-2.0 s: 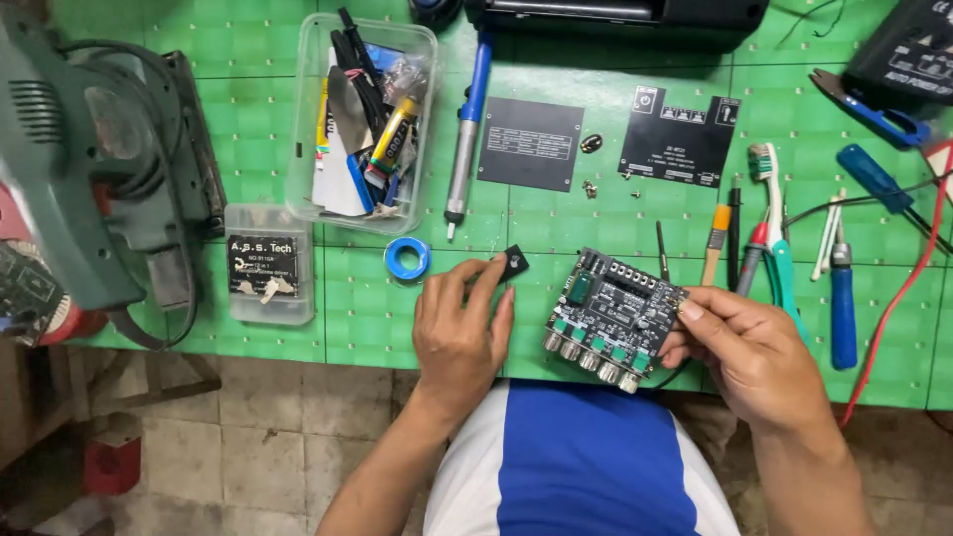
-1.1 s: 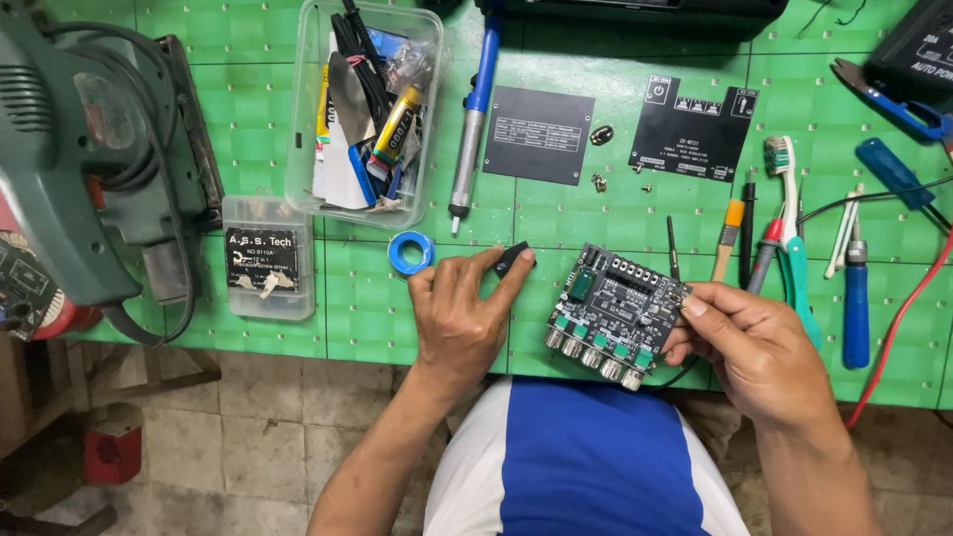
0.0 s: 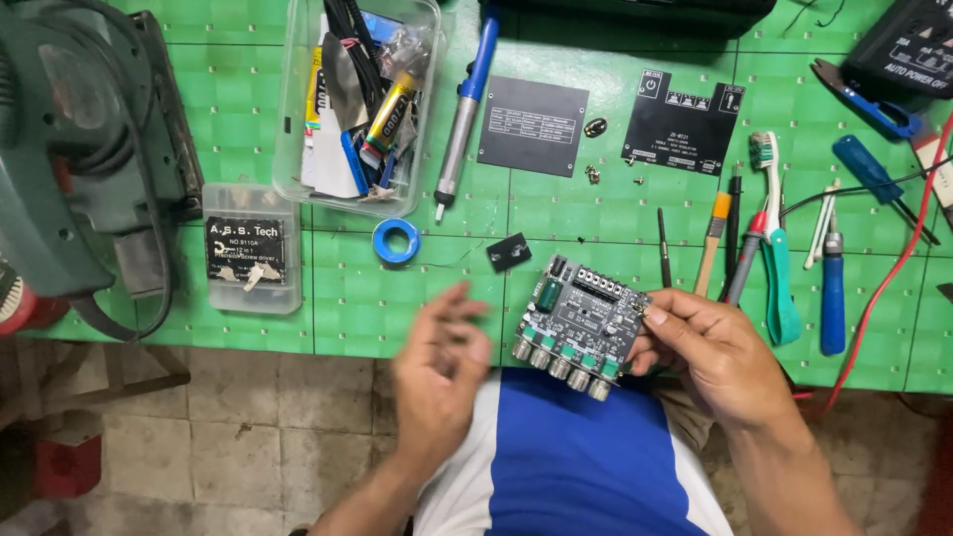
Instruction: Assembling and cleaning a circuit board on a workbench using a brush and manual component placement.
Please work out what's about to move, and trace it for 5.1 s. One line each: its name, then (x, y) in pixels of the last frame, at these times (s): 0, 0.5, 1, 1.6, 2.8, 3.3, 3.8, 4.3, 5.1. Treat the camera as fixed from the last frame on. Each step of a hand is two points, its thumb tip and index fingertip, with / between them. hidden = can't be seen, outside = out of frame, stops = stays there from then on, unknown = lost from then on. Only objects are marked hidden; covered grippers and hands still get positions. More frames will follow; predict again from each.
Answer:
black amplifier circuit board with knobs: (581, 325) (546, 330) (545, 330) (544, 324) (539, 325) (543, 326) (557, 316) (600, 291) (640, 275)
left hand: (483, 337)/(468, 285) (540, 353)/(528, 307) (545, 354)/(521, 303) (542, 351)/(522, 300) (539, 349)/(522, 298) (538, 349)/(521, 298) (542, 336)/(523, 283) (564, 307)/(544, 247) (579, 293)/(561, 253)
right hand: (651, 315)/(629, 326) (626, 351)/(638, 299) (599, 373)/(571, 340) (594, 359)/(560, 326) (584, 354)/(553, 323) (613, 342)/(588, 300) (741, 306)/(754, 306) (789, 291)/(793, 287) (813, 243)/(829, 255)

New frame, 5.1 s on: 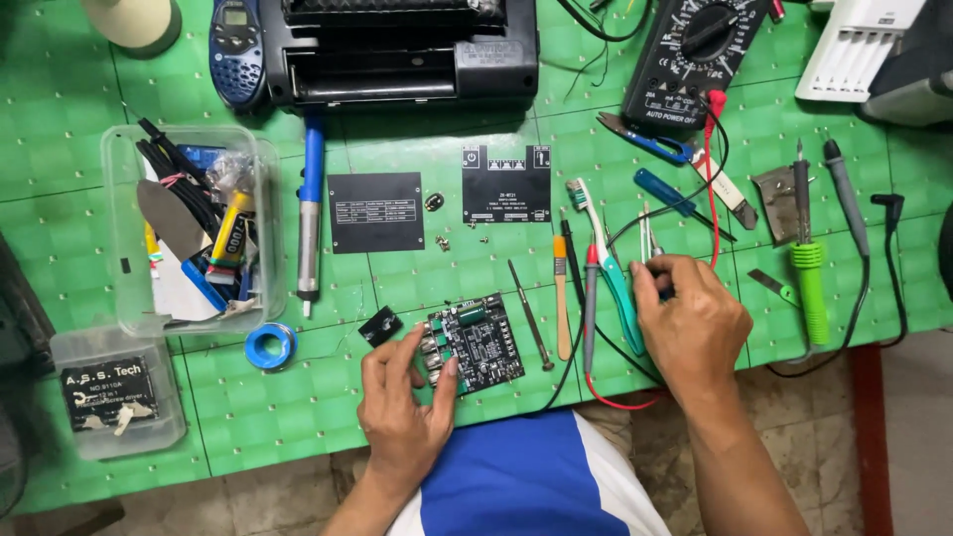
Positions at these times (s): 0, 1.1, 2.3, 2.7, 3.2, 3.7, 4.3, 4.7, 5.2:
black amplifier circuit board with knobs: (474, 345) (392, 396) stops
white cotton swab: (649, 238) (520, 334) (183, 323) (169, 296) (151, 289) (141, 277) (171, 263) (186, 267) (184, 269)
small clear syringe: hidden hidden hidden hidden hidden hidden (258, 263) (249, 281) (250, 282)
left hand: (449, 359)/(419, 329) (510, 313)/(526, 302) (185, 340)/(194, 296) (168, 311)/(162, 285) (140, 298)/(141, 276) (132, 292)/(140, 278) (161, 278)/(168, 267) (180, 277)/(185, 266) (182, 278)/(187, 269)
right hand: (643, 264)/(656, 273) (544, 353)/(547, 355) (247, 331)/(244, 328) (264, 304)/(272, 309) (264, 305)/(251, 293) (249, 295)/(235, 280) (307, 284)/(290, 260) (302, 319)/(286, 292) (299, 318)/(286, 290)

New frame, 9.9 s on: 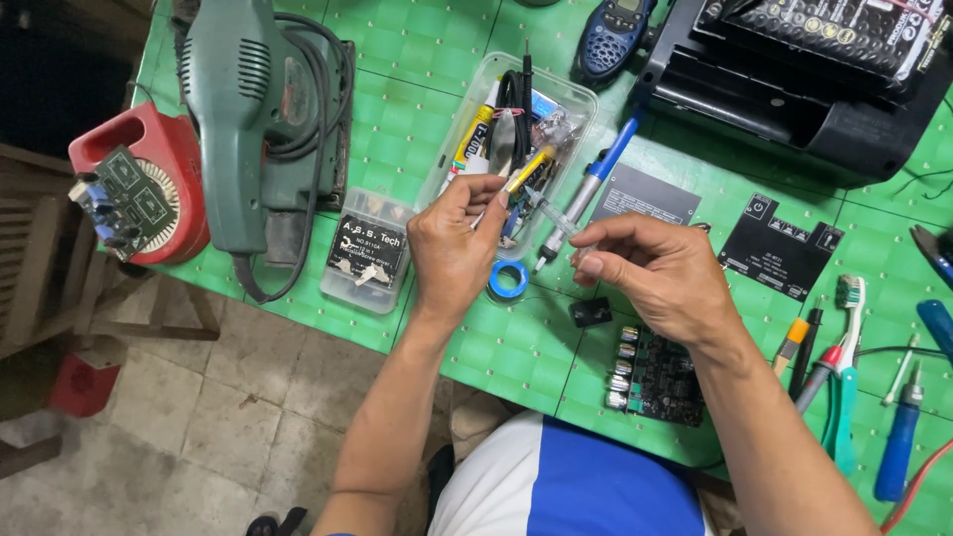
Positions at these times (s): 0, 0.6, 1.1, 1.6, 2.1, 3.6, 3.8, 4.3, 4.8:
white cotton swab: (505, 186) (484, 215) (685, 338) (716, 397) (711, 373) (685, 366) (682, 374) (682, 363) (683, 361)
small clear syringe: (560, 219) (541, 172) (526, 196) stops
left hand: (500, 195)/(502, 185) (473, 219)/(467, 190) (674, 351)/(700, 334) (649, 432)/(626, 337) (662, 433)/(649, 320) (651, 413)/(643, 314) stops
right hand: (577, 262)/(579, 240) (510, 226)/(512, 197) (669, 380)/(695, 362) (750, 413)/(734, 399) (734, 384)/(720, 369) (688, 362)/(697, 360) (688, 370)/(694, 369) (684, 360)/(696, 361) (687, 356)/(698, 362)

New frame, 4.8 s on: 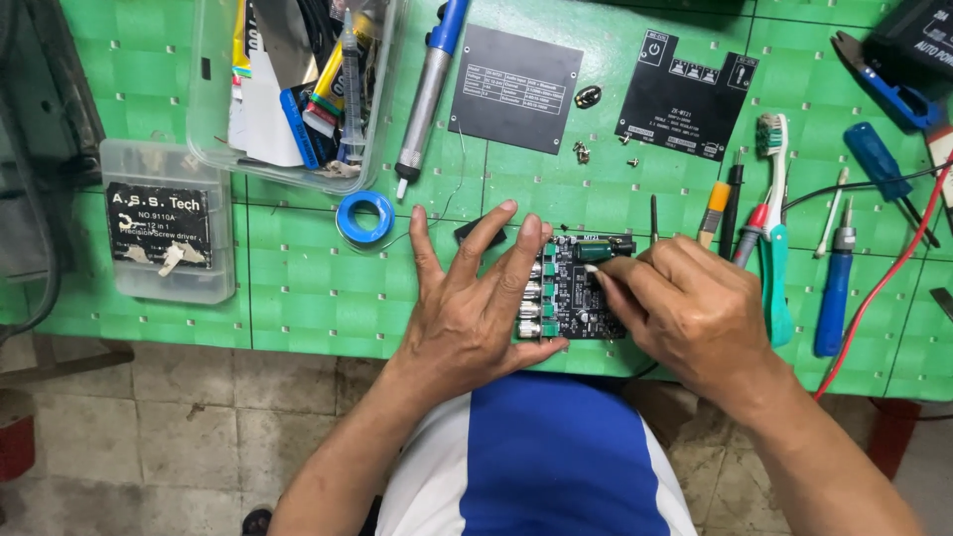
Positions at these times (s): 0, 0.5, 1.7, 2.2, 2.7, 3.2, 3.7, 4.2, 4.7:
white cotton swab: (597, 271) (594, 272) (599, 274) (601, 277) (595, 311) (595, 301) (599, 304) (601, 301) (602, 312)
right hand: (601, 264)/(614, 268) (597, 267)/(609, 269) (605, 269)/(615, 271) (603, 269)/(614, 273) (599, 310)/(601, 306) (600, 303)/(605, 297) (602, 301)/(610, 296) (600, 301)/(609, 291) (604, 309)/(612, 306)

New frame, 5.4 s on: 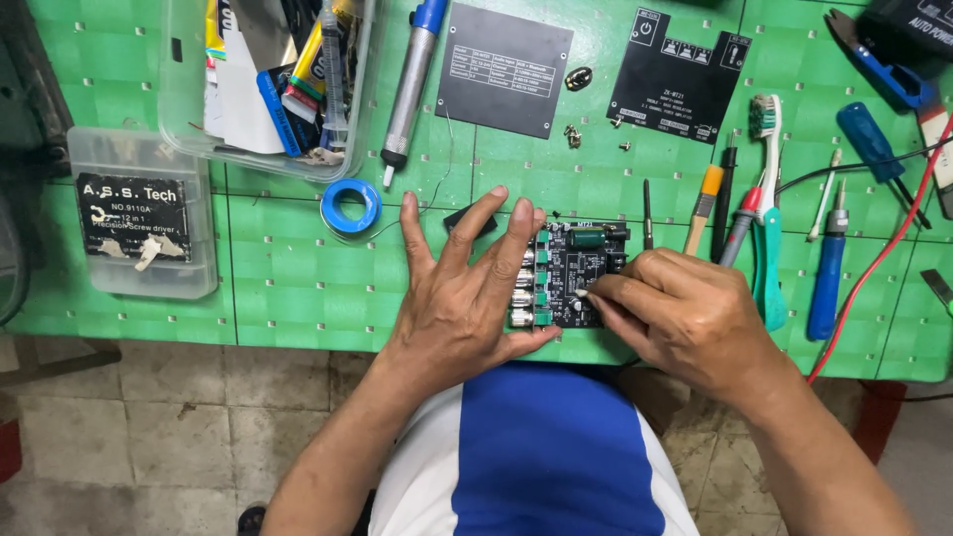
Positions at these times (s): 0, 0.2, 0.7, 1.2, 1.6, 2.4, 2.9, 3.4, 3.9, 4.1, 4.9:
white cotton swab: (588, 295) (592, 281) (587, 284) (588, 284) (584, 292) (591, 283) (589, 271) (586, 258) (589, 261) (598, 247) (479, 219)
left hand: (570, 326)/(525, 212) (569, 327)/(526, 211) (567, 327)/(528, 213) (566, 329)/(526, 212) (566, 330)/(527, 213) (566, 329)/(527, 212) (567, 328)/(528, 211) (566, 330)/(528, 211) (562, 332)/(527, 215) (544, 348)/(460, 231) (465, 241)/(442, 221)
right hand: (593, 294)/(597, 286) (595, 279)/(605, 277) (591, 281)/(597, 278) (594, 281)/(601, 279) (590, 289)/(596, 286) (593, 282)/(602, 277) (591, 262)/(600, 264) (592, 256)/(602, 256) (599, 262)/(607, 258) (611, 251)/(614, 243) (487, 210)/(493, 205)

